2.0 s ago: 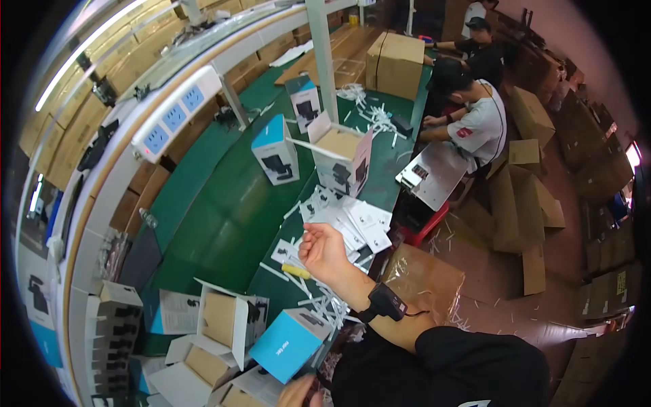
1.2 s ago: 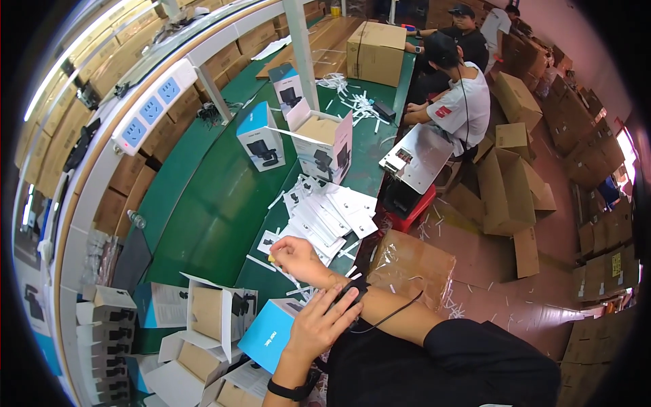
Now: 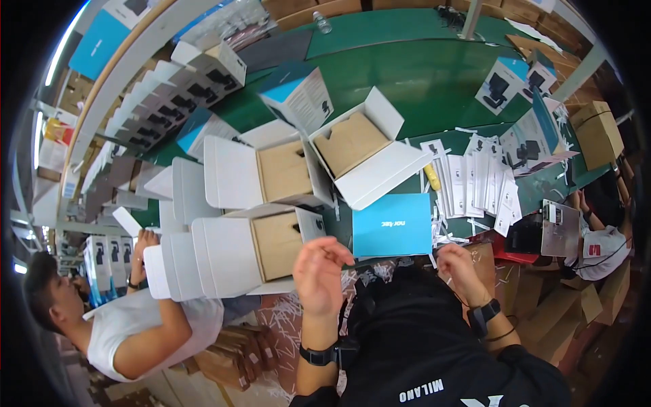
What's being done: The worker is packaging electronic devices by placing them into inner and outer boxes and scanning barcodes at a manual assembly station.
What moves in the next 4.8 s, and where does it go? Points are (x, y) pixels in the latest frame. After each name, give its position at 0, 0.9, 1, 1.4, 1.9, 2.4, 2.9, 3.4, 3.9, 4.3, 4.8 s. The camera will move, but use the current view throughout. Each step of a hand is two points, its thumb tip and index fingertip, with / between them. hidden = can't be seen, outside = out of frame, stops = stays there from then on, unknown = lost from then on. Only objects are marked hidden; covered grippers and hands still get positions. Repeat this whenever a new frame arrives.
white product box with blue lid: (392, 225) (392, 225) (392, 225) (392, 225) (392, 225) (392, 225) (393, 228) (485, 199) (490, 163) (442, 70) (427, 67)
left hand: (324, 254)/(336, 242) (391, 136)/(395, 136) (386, 130)/(384, 129) (255, 150)/(270, 139) (231, 189)/(248, 186) (249, 219)/(271, 209) (358, 233)/(349, 219) (440, 259)/(411, 209) (469, 244)/(439, 184) (394, 262)/(376, 241) (345, 201)/(364, 188)
right hand: (443, 251)/(441, 248) (339, 298)/(336, 279) (340, 300)/(333, 281) (346, 303)/(328, 297) (343, 288)/(332, 287) (344, 329)/(311, 307) (417, 253)/(425, 201) (515, 213)/(487, 174) (522, 157)/(493, 136) (442, 72)/(471, 54) (438, 102)/(462, 76)

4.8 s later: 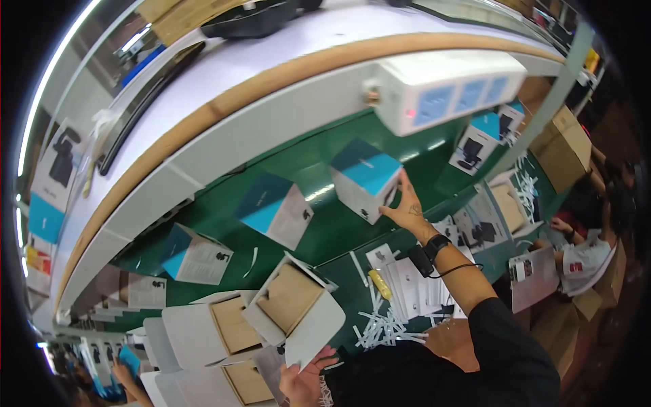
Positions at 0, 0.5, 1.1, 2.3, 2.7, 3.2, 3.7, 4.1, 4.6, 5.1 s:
white product box with blue lid: (366, 181) (387, 186) stops
white product box with blue lid: (290, 300) (307, 328) (319, 341) (342, 306) (327, 315) (334, 324) (328, 327) (328, 335) stops
yellow utility knife: (379, 284) (379, 282) (356, 287) (431, 282) (446, 295) (332, 366) (322, 369) (394, 356) (373, 331) (372, 332)
white folded instruction leaflet: hidden hidden hidden hidden (435, 257) (305, 334) (304, 357) hidden hidden hidden
left hand: (290, 365)/(309, 339) (306, 402)/(320, 376) outside/(320, 385) (342, 362)/(311, 344) (308, 368)/(310, 363) (299, 376)/(307, 370) (302, 379)/(309, 371) (293, 377)/(292, 366) (353, 363)/(332, 344) (354, 363)/(335, 346)
right hand: (385, 206)/(409, 170) (385, 292)/(384, 277) (346, 294)/(339, 290) (432, 287)/(433, 280) (433, 295)/(439, 291) (326, 366)/(330, 360) (319, 367)/(321, 358) (358, 355)/(368, 341) (366, 351)/(372, 327) (372, 340)/(373, 327)

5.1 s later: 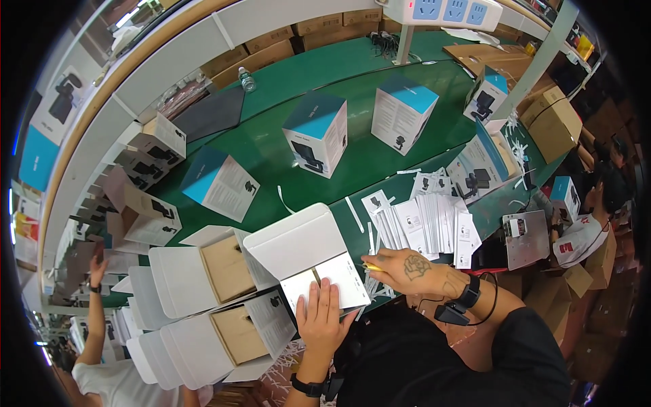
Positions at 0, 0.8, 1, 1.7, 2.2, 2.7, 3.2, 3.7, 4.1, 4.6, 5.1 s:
white product box with blue lid: (321, 283) (324, 282) (324, 279) (325, 285) (319, 287) (317, 287) (315, 290) (316, 298) (327, 298) stops
yellow utility knife: (373, 267) (367, 266) (363, 262) (326, 286) (311, 294) (296, 292) (412, 223) (356, 278) (381, 297) (376, 303) (377, 296)
left hand: (354, 308)/(333, 287) (356, 308)/(336, 285) (360, 309)/(341, 284) (353, 312)/(346, 298) (350, 313)/(347, 302) (348, 310)/(344, 304) (349, 320)/(339, 306) (303, 330)/(307, 304) (329, 319)/(340, 300) (338, 321)/(345, 298) (349, 315)/(351, 300)
right hand: (373, 276)/(373, 263) (366, 272)/(381, 274) (356, 271)/(379, 265) (328, 291)/(332, 279) (307, 296)/(316, 284) (289, 297)/(309, 285) (412, 256)/(416, 223) (345, 296)/(354, 288) (378, 305)/(383, 298) (370, 311)/(378, 310) (369, 303)/(380, 298)

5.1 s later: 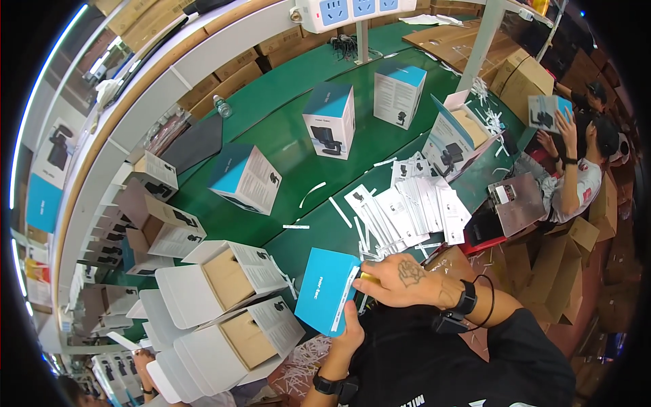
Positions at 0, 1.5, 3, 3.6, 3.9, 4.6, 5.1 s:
white product box with blue lid: (328, 291) (324, 280) (307, 153) stops
white product box with blue lid: (255, 338) (255, 338) (255, 338) (259, 339) (262, 338) (357, 262) (357, 253)
yellow utility knife: (367, 277) (378, 283) (414, 262) (328, 206) (344, 212) (465, 211) (337, 272)
white folded instruction leaflet: hidden hidden hidden hidden hidden (452, 209) (313, 254)
left hand: (348, 301)/(348, 287) (334, 322)/(316, 303) (316, 176)/(293, 150) (285, 351)/(271, 349) (278, 349)/(268, 352) (374, 303)/(373, 301) (332, 307)/(323, 317)
right hand: (360, 284)/(371, 278) (377, 283)/(358, 274) (406, 272)/(406, 267) (326, 211)/(315, 200) (344, 213)/(337, 208) (460, 206)/(463, 205) (328, 277)/(334, 269)

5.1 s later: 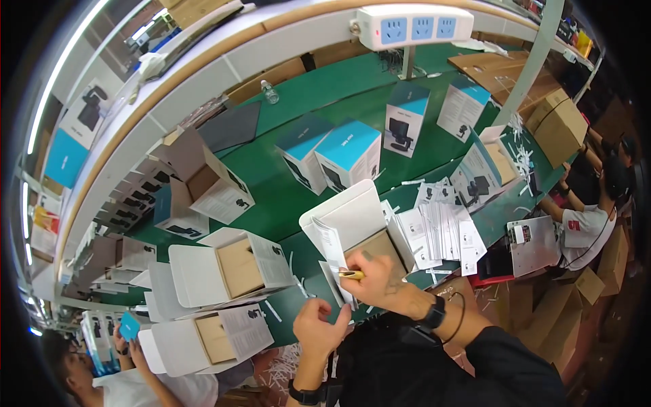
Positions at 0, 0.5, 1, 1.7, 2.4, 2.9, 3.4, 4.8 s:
white product box with blue lid: (372, 260) (367, 265) (336, 292) (333, 293) (333, 292) (334, 296) (328, 293) (310, 302)
yellow utility knife: (352, 274) (358, 300) (374, 275) (378, 275) (422, 303) (317, 295) (298, 295) (342, 315)
white folded instruction leaflet: (333, 252) (339, 276) hidden hidden hidden hidden hidden hidden
left hand: (339, 306)/(328, 314) (333, 309)/(330, 314) (353, 323)/(342, 308) (348, 322)/(343, 295) (343, 318)/(342, 294) (347, 328)/(346, 313) (343, 325)/(343, 314) (306, 318)/(312, 305)
right hand: (342, 276)/(349, 270) (357, 299)/(358, 294) (358, 282)/(370, 268) (382, 281)/(376, 275) (427, 312)/(443, 299) (316, 299)/(324, 287) (299, 303)/(306, 292) (338, 323)/(342, 315)

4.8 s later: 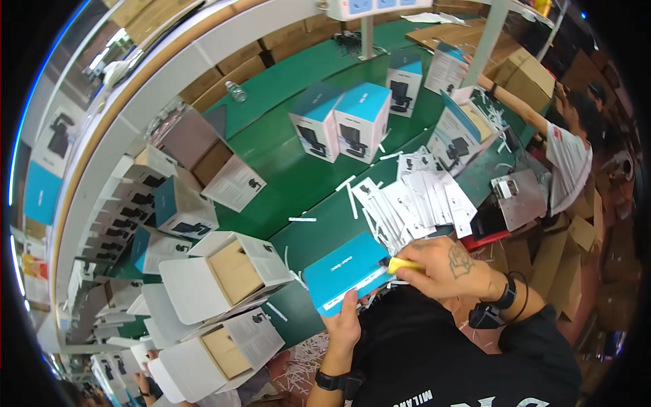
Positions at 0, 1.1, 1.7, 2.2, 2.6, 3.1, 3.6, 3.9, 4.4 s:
white product box with blue lid: (348, 273) (368, 263) (362, 279) (351, 272) (336, 279) (326, 287) (314, 291) (301, 273) (304, 125)
yellow utility knife: (401, 265) (456, 258) (395, 264) (394, 282) (385, 285) (379, 299) (373, 301) (401, 255) (427, 236)
left hand: (351, 288)/(352, 274) (372, 287)/(368, 274) (361, 319)/(361, 299) (349, 317)/(308, 295) (343, 322)/(321, 300) (347, 318)/(336, 291) (323, 322)/(309, 288) (319, 302)/(291, 271) (321, 152)/(293, 131)
right hand: (401, 273)/(399, 265) (452, 278)/(451, 280) (387, 284)/(375, 259) (382, 298)/(376, 272) (375, 300)/(365, 278) (374, 300)/(358, 287) (365, 304)/(352, 291) (381, 271)/(376, 255) (414, 246)/(424, 233)

